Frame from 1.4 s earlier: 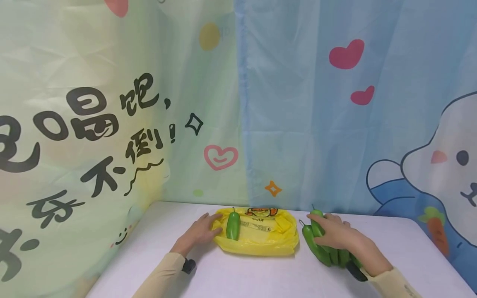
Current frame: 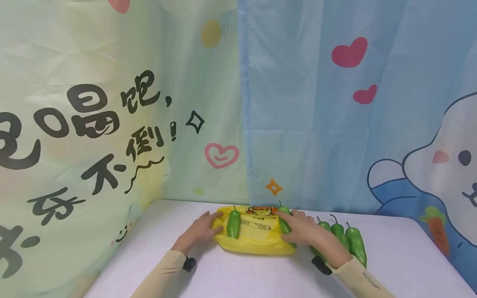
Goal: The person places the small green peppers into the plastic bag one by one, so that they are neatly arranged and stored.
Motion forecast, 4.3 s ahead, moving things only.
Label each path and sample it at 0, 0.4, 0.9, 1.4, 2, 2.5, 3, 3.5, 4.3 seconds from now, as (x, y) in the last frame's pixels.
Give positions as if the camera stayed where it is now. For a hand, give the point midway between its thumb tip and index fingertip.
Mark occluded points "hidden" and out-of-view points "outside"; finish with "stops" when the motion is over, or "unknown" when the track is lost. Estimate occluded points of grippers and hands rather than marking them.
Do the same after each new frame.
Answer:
small green pepper: (287, 224) (284, 223) (279, 222) (274, 222) (268, 221) (261, 221) (254, 222) (250, 223) (246, 224)
right hand: (283, 222) (280, 220) (276, 219) (271, 218) (264, 216) (259, 217) (253, 219) (250, 220) (246, 221)

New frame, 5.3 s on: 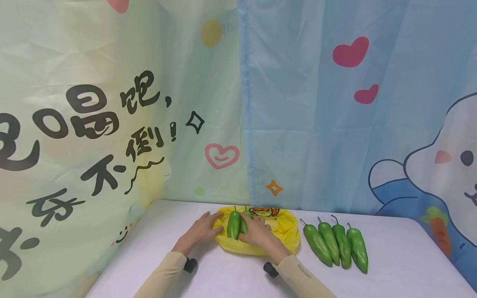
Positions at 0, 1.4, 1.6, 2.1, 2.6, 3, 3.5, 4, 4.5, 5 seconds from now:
right hand: (246, 222) (254, 218) (256, 219) (262, 218) (269, 218) (274, 219) (284, 219) (292, 222) (299, 225) (304, 228)

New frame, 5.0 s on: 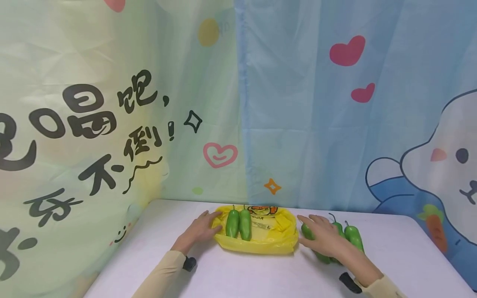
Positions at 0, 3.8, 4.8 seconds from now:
right hand: (302, 226) (349, 238) (351, 238)

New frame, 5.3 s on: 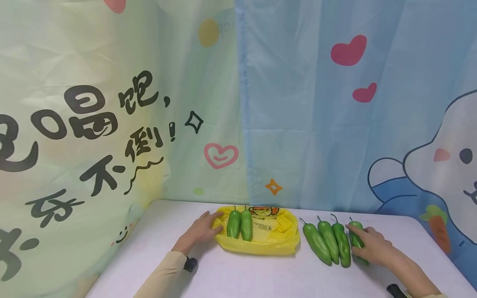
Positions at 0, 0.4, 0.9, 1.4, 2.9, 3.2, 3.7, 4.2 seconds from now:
small green pepper: (359, 242) (356, 238) (353, 236) hidden (326, 228) (319, 226) (314, 225) (305, 222)

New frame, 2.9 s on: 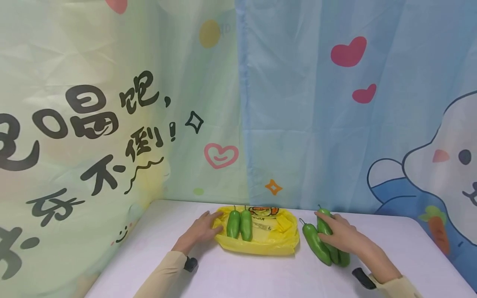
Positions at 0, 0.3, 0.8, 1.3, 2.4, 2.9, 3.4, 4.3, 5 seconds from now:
small green pepper: (326, 228) (319, 226) (313, 225) (305, 222) (287, 221) (281, 222) (274, 222) (259, 223) (257, 224)
right hand: (319, 222) (313, 219) (308, 219) (300, 217) (283, 216) (278, 216) (271, 216) (258, 218) (258, 219)

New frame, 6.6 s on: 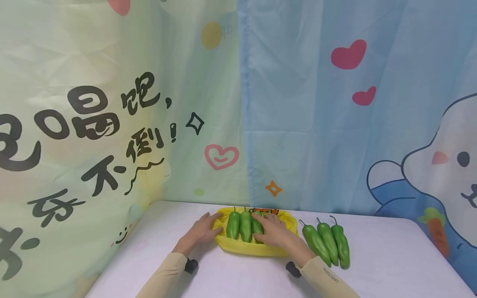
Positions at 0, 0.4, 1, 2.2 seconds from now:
right hand: (258, 221) (261, 223) (267, 223) (284, 226)

